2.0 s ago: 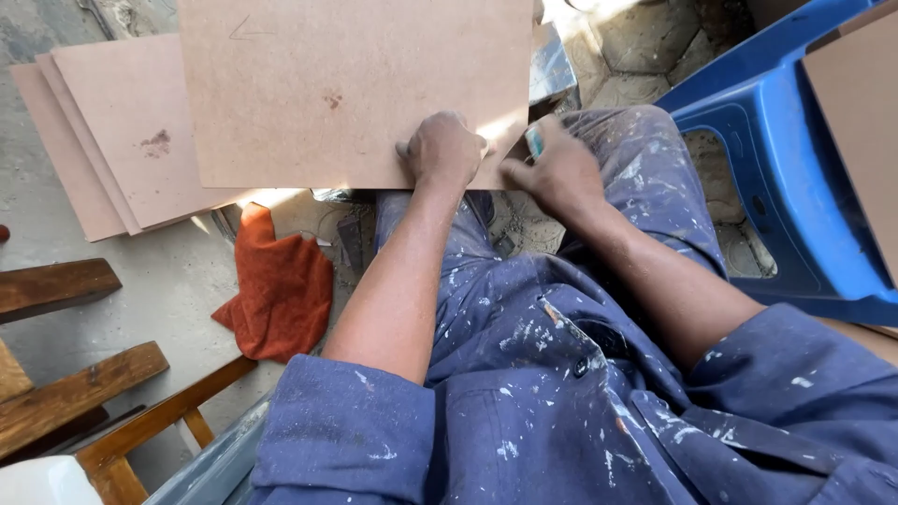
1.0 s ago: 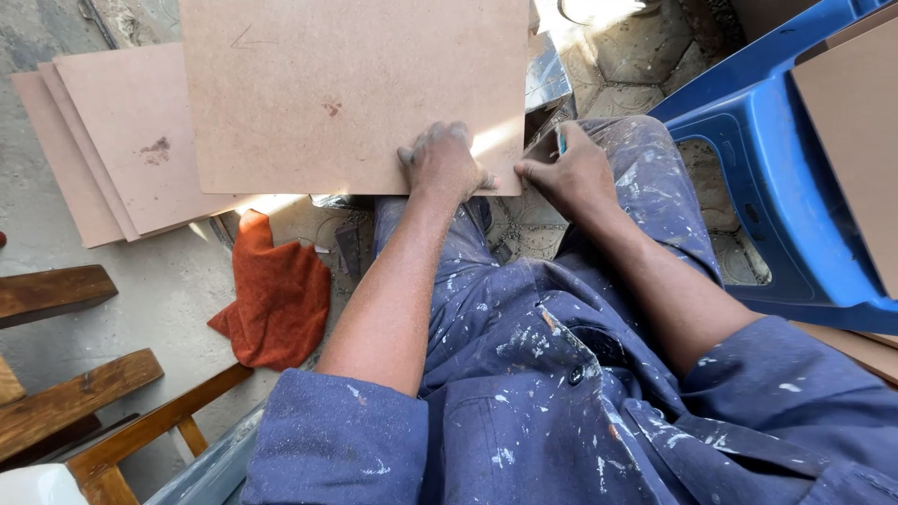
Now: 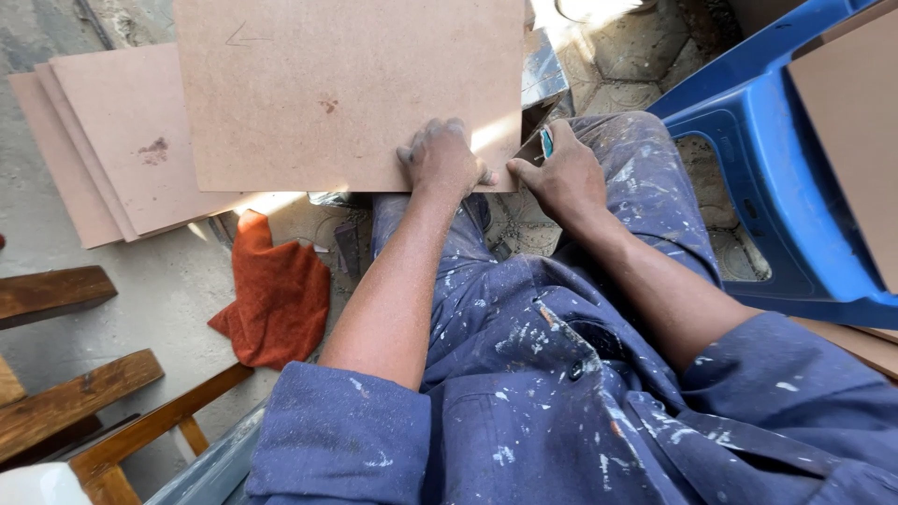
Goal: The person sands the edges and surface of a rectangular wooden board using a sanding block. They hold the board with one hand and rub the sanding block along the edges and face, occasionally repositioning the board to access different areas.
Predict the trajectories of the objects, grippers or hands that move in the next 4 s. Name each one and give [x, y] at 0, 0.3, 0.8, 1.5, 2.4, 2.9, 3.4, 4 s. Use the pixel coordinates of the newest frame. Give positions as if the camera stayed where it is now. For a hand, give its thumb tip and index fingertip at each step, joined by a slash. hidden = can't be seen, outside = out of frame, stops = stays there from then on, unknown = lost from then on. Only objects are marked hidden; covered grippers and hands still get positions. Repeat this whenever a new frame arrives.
sandpaper-wrapped teal sanding block: [537, 147] [535, 145] [537, 144] [533, 145] [519, 145] [504, 144] [516, 147] [499, 145]
right hand: [510, 164]/[542, 144] [502, 165]/[535, 146] [507, 158]/[543, 142] [505, 167]/[535, 143] [506, 170]/[526, 139] [491, 170]/[509, 137] [506, 171]/[522, 141] [494, 167]/[504, 132]

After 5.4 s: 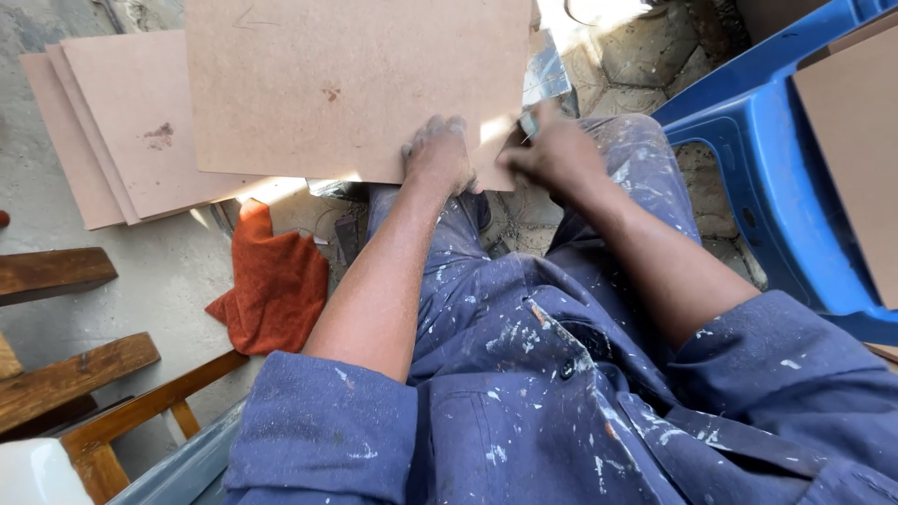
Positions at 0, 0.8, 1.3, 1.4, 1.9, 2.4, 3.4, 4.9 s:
sandpaper-wrapped teal sanding block: [521, 133] [549, 145] [545, 139] [551, 138] [544, 138] [535, 147] [511, 148] [511, 146]
left hand: [467, 156]/[458, 117] [523, 166]/[463, 135] [497, 147]/[458, 133] [497, 148]/[456, 134] [496, 149]/[457, 133] [495, 149]/[457, 133] [487, 133]/[459, 133] [474, 130]/[463, 136]
right hand: [495, 168]/[524, 129] [551, 115]/[561, 113] [510, 158]/[543, 131] [520, 153]/[551, 132] [514, 151]/[549, 129] [512, 163]/[540, 135] [496, 166]/[515, 135] [501, 166]/[521, 138]

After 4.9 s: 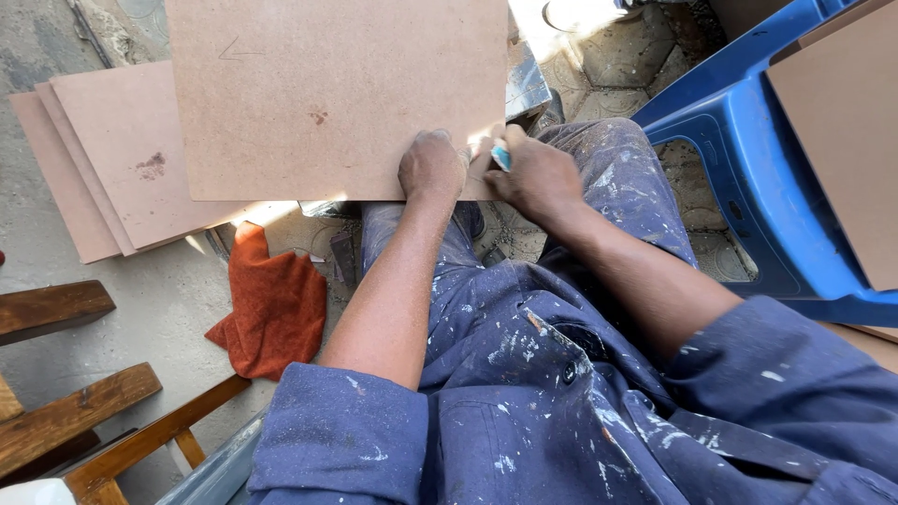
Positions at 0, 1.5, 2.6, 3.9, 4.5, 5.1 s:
large tan wooden board with pencil arrow: [337, 81] [339, 75] [353, 59] [346, 47] [353, 34] [356, 27]
sandpaper-wrapped teal sanding block: [497, 159] [489, 160] [513, 151] [528, 144] [533, 150] [529, 173]
left hand: [459, 144]/[450, 151] [457, 139]/[451, 150] [483, 138]/[456, 157] [492, 131]/[467, 161] [491, 125]/[469, 153] [488, 123]/[466, 150]
right hand: [488, 178]/[506, 150] [473, 180]/[499, 148] [497, 151]/[507, 125] [511, 118]/[493, 142] [547, 80]/[506, 109] [522, 121]/[502, 142]

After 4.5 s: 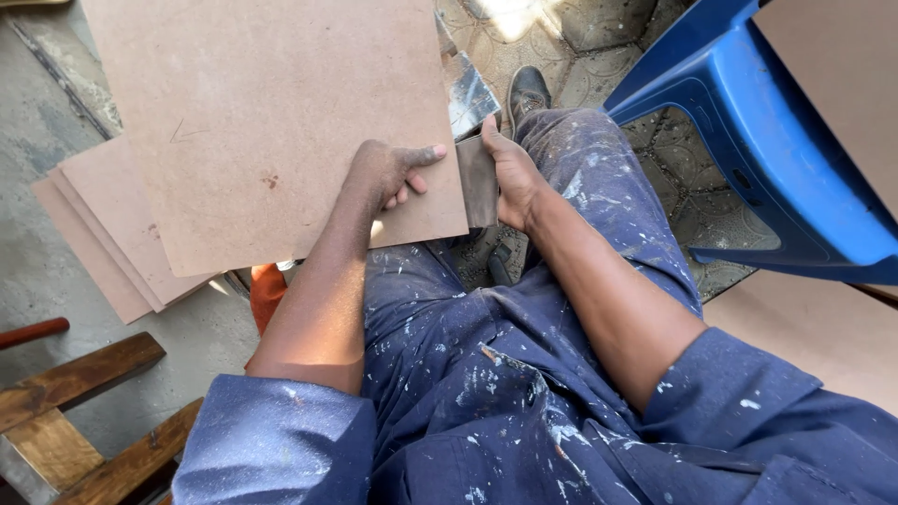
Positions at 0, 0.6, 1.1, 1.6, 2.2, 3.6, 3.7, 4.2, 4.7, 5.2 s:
sandpaper-wrapped teal sanding block: [477, 181] [484, 199] [490, 193] [483, 221] [480, 210] [484, 191] [490, 178] [482, 210] [473, 179] [483, 196]
right hand: [472, 111]/[444, 141] [463, 151]/[452, 170] [472, 167]/[473, 162] [464, 197]/[473, 190] [456, 185]/[466, 183] [460, 158]/[461, 153] [477, 149]/[480, 139] [458, 194]/[470, 185] [454, 160]/[461, 149] [462, 170]/[464, 163]

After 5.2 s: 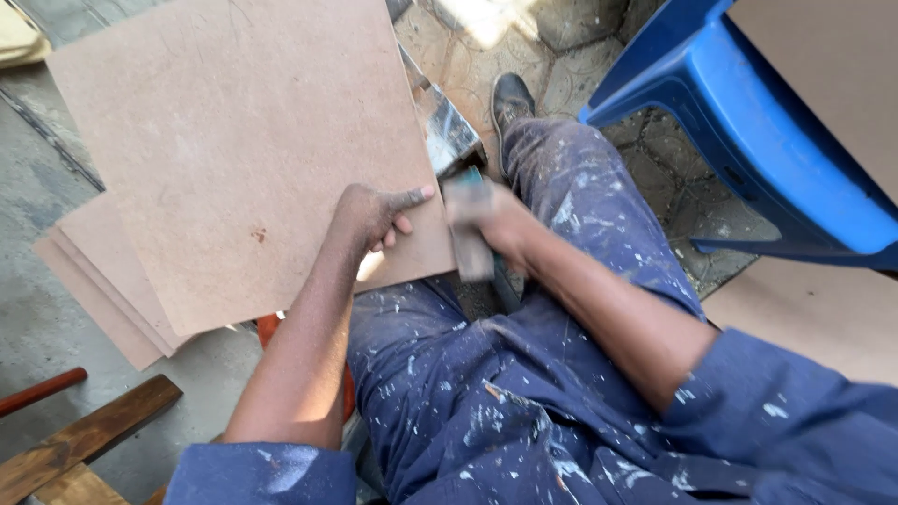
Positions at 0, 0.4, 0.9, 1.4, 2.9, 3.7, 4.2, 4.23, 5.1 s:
sandpaper-wrapped teal sanding block: [470, 227] [476, 248] [472, 230] [476, 226] [469, 234] [475, 255] [467, 207] [467, 204] [477, 247]
right hand: [446, 204]/[448, 196] [455, 244]/[453, 230] [445, 228]/[453, 225] [447, 202]/[458, 203] [436, 219]/[448, 216] [451, 264]/[458, 248] [441, 196]/[444, 181] [435, 194]/[439, 181] [444, 250]/[453, 234]

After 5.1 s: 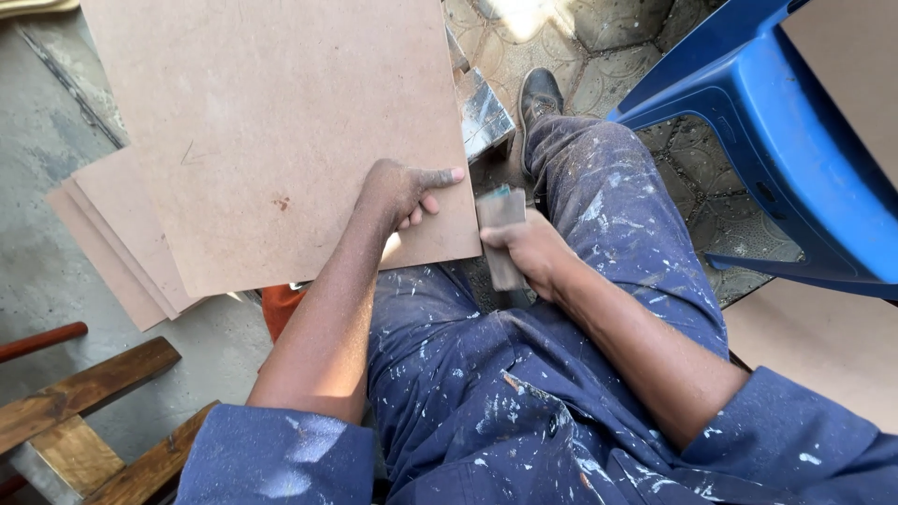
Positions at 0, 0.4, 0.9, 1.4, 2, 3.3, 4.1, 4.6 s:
large tan wooden board with pencil arrow: [278, 118] [286, 122] [307, 119] [310, 119] [304, 117] [266, 123] [259, 120] [261, 116]
sandpaper-wrapped teal sanding block: [504, 237] [515, 193] [519, 182] [519, 182] [508, 190] [468, 241] [465, 196] [455, 161]
left hand: [457, 174]/[434, 206] [459, 174]/[436, 206] [471, 206]/[449, 186] [462, 131]/[439, 131] [464, 212]/[437, 143] [422, 126]/[359, 88] [423, 104]/[356, 64] [407, 92]/[353, 53]
right hand: [470, 236]/[479, 221] [494, 169]/[500, 170] [504, 160]/[512, 157] [517, 148]/[508, 151] [490, 164]/[517, 140] [452, 222]/[459, 212] [445, 197]/[483, 166] [438, 179]/[429, 165]

